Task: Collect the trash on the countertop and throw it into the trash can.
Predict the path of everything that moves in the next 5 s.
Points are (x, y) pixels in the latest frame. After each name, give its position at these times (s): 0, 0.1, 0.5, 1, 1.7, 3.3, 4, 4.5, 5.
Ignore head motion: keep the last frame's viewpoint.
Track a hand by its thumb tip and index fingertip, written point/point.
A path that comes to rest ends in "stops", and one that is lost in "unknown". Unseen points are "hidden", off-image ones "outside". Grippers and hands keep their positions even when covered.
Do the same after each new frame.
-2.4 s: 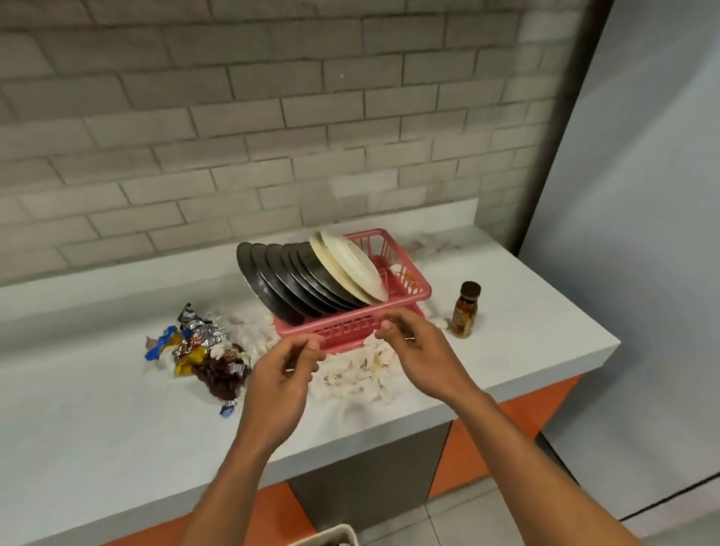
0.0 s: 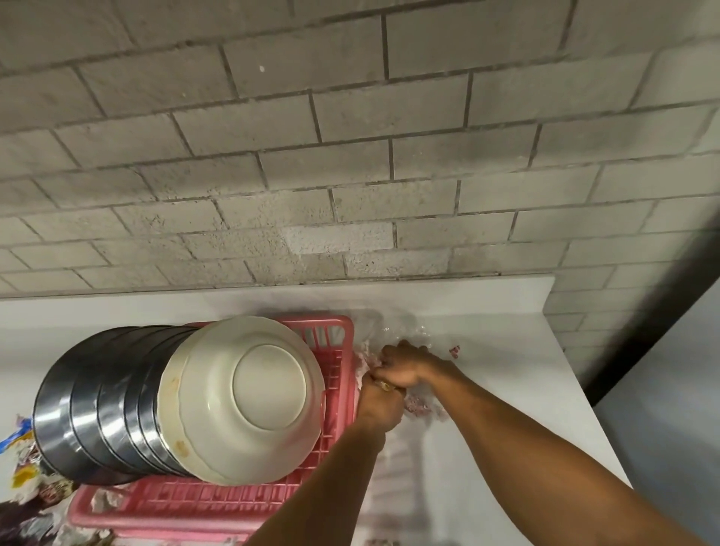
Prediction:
clear plastic wrap with yellow wrapper: (414, 388) (416, 389) (427, 395) (451, 401) (478, 384) outside outside outside outside
right hand: (371, 368)/(385, 362) (373, 370)/(387, 365) (400, 366)/(408, 364) (438, 368)/(440, 363) (472, 339)/(472, 343) outside outside outside outside

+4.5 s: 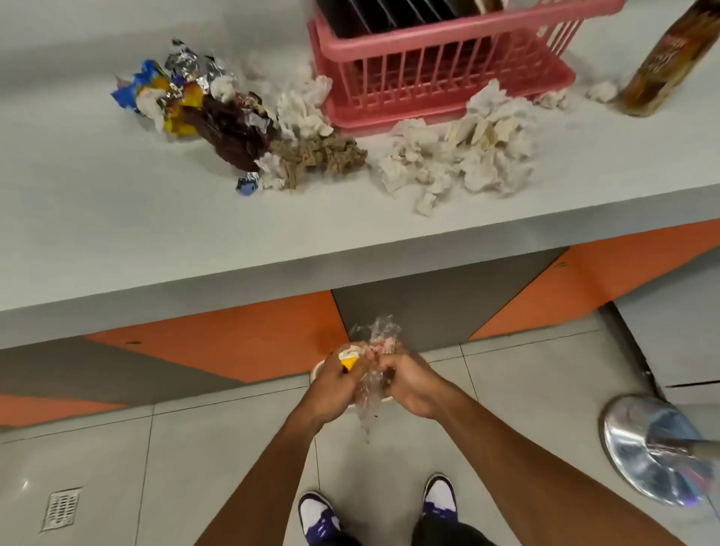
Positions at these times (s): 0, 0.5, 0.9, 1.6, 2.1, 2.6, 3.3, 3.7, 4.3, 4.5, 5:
clear plastic wrap with yellow wrapper: (370, 362) (355, 371) (356, 386) stops
torn white tissue scrap: hidden hidden hidden hidden hidden hidden hidden (458, 141) (464, 164) (468, 173) (457, 98)
crumpled white tissue strip: hidden hidden hidden hidden hidden hidden hidden (490, 145) (477, 170) (481, 181) (527, 106)
left hand: (370, 352)/(369, 347) (347, 379)/(346, 361) (352, 382)/(353, 365) (359, 398)/(353, 388) (343, 391)/(347, 386) (345, 387)/(358, 381) (418, 277)/(435, 272) (412, 212)/(412, 195) (469, 181)/(451, 151) (467, 184)/(455, 164) (462, 108)/(450, 98)
right hand: (375, 371)/(364, 350) (356, 385)/(360, 372) (363, 389)/(361, 377) (359, 390)/(359, 389) (362, 383)/(358, 379) (381, 374)/(364, 369) (503, 215)/(474, 191) (526, 187)/(518, 156) (477, 184)/(461, 149) (485, 185)/(466, 175) (511, 112)/(514, 101)

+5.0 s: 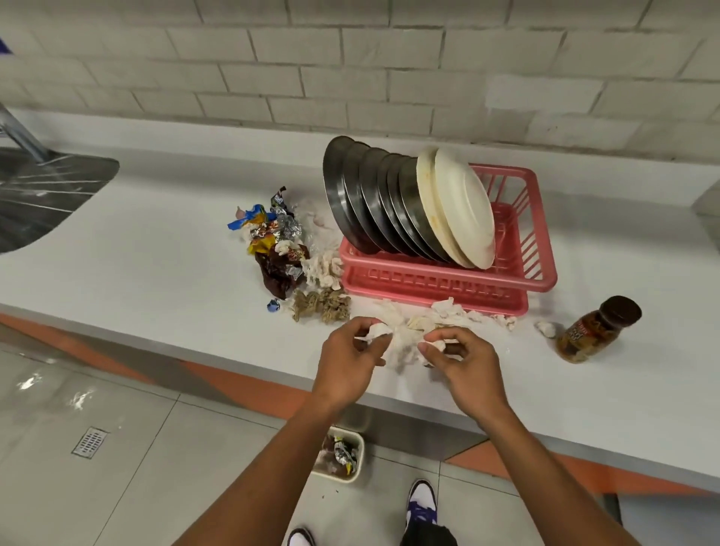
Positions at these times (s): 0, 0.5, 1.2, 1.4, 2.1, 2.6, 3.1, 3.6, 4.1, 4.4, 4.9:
torn white tissue scrap: (379, 332) (304, 309) (239, 406) (257, 424) (306, 446) (306, 445) hidden hidden hidden hidden hidden
crumpled white tissue strip: (432, 347) (390, 315) (268, 428) (279, 440) (329, 452) (318, 451) hidden hidden hidden hidden hidden
small brown bottle: (596, 330) (596, 330) (596, 330) (596, 330) (596, 330) (596, 330) (596, 330) (596, 330) (596, 330) (593, 329) (623, 329)
left hand: (387, 334)/(384, 325) (314, 314)/(315, 312) (243, 412)/(246, 403) (262, 430)/(262, 424) (306, 456)/(307, 445) (301, 448)/(302, 436) (285, 445)/(290, 428) (402, 416)/(410, 396) (552, 370)/(559, 342) (547, 343)/(561, 312) (561, 333)/(555, 321)
right hand: (421, 346)/(426, 340) (383, 311)/(390, 305) (271, 425)/(278, 414) (276, 445)/(282, 437) (326, 451)/(324, 448) (324, 446)/(319, 445) (308, 458)/(299, 445) (469, 444)/(466, 419) (598, 375)/(643, 360) (571, 341)/(598, 319) (597, 338)/(616, 324)

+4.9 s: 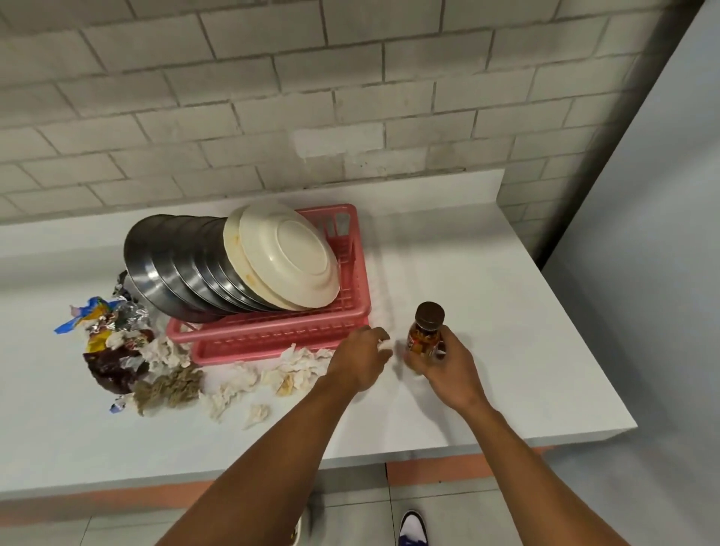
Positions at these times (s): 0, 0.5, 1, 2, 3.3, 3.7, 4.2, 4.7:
small brown bottle: (425, 333) (293, 449) outside (261, 530) stops
small white tissue ball: (386, 344) (222, 455) outside (243, 540) hidden hidden hidden hidden
left hand: (389, 349)/(386, 338) (227, 467)/(226, 444) outside outside/(238, 542) outside/(23, 524) (195, 497)/(203, 491) (311, 375)/(308, 339) (320, 370)/(326, 350)
right hand: (402, 350)/(418, 331) (255, 480)/(279, 439) outside (264, 536)/(259, 518) (102, 524)/(91, 509) (266, 470)/(270, 447) (342, 349)/(369, 343) (346, 348)/(358, 350)

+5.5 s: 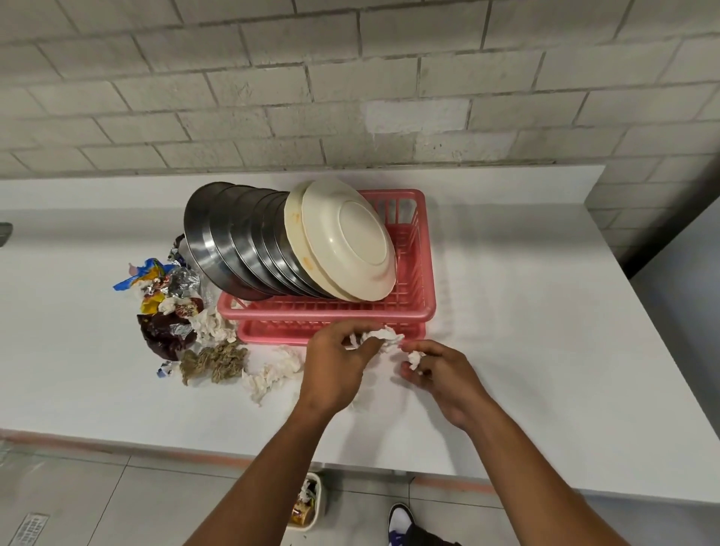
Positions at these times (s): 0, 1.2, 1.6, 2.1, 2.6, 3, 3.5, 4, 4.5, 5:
bunch of white tissue bits: (399, 347) (433, 363) (447, 369) (452, 367) (460, 371) (461, 377) (462, 386) (331, 444) outside (249, 531)
left hand: (379, 339)/(380, 328) (428, 378)/(432, 359) (391, 355)/(368, 351) (386, 343)/(365, 348) (376, 366)/(382, 359) (411, 384)/(406, 373) (411, 380)/(409, 381) (292, 455)/(308, 469) outside (207, 538)/(217, 536)
right hand: (417, 369)/(401, 354) (437, 329)/(427, 351) (446, 334)/(450, 358) (452, 331)/(456, 355) (459, 336)/(463, 358) (461, 342)/(465, 365) (463, 348)/(463, 371) (321, 388)/(322, 427) (201, 540)/outside (254, 496)/(251, 513)

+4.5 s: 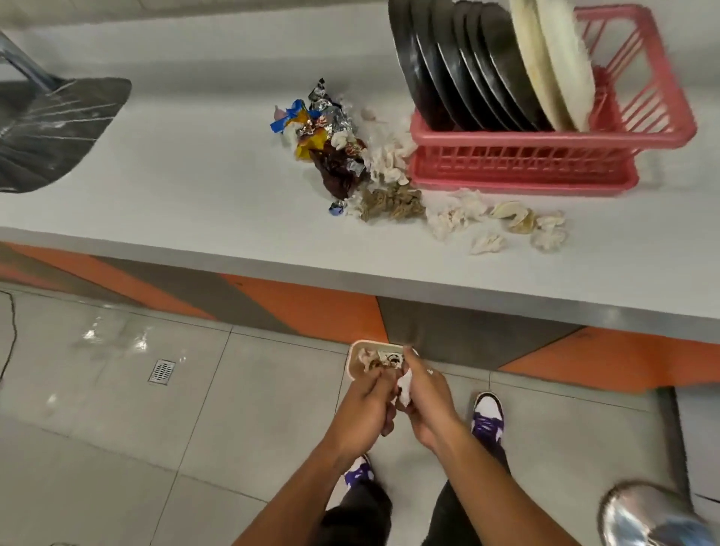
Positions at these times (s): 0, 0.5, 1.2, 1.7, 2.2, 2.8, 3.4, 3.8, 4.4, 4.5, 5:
bunch of white tissue bits: (404, 386) (391, 370) (384, 352) (374, 360) hidden hidden hidden hidden hidden hidden hidden
small crumpled white tissue: (487, 243) (487, 243) (487, 243) (487, 243) (487, 243) (487, 243) (494, 240) (491, 239) (386, 286) (364, 308) (334, 360)
crumpled white tissue wad: (549, 232) (549, 232) (549, 232) (549, 232) (549, 232) (549, 232) (547, 221) (562, 224) (426, 299) (403, 324) (388, 371)
left hand: (390, 372)/(399, 392) (356, 370)/(363, 371) (365, 364)/(367, 364) (357, 350)/(365, 353) (348, 321)/(361, 320) (460, 268)/(468, 262) (511, 240)/(501, 218) (501, 236)/(499, 222) (393, 294)/(391, 268) (370, 315)/(369, 290) (343, 358)/(337, 343)
right hand: (403, 349)/(389, 368) (394, 343)/(391, 357) (373, 348)/(382, 349) (380, 344)/(380, 343) (380, 316)/(372, 315) (521, 266)/(529, 250) (529, 240)/(545, 205) (548, 230)/(550, 213) (411, 311)/(411, 285) (389, 338)/(396, 307) (374, 382)/(377, 359)

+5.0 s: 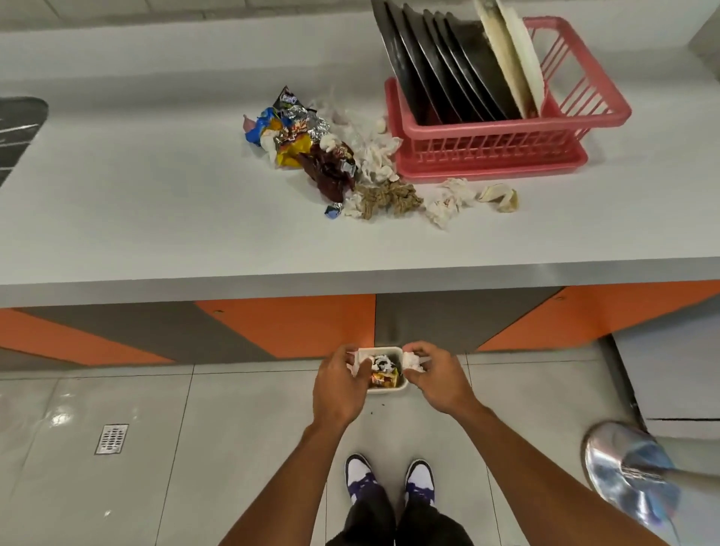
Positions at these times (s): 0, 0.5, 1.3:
crumpled white tissue wad: (413, 361) (392, 369) (385, 365)
left hand: (369, 358)/(357, 345) (361, 374)/(355, 364) (358, 376)/(356, 364)
right hand: (403, 375)/(400, 352) (390, 377)/(383, 363) (391, 370)/(380, 355)

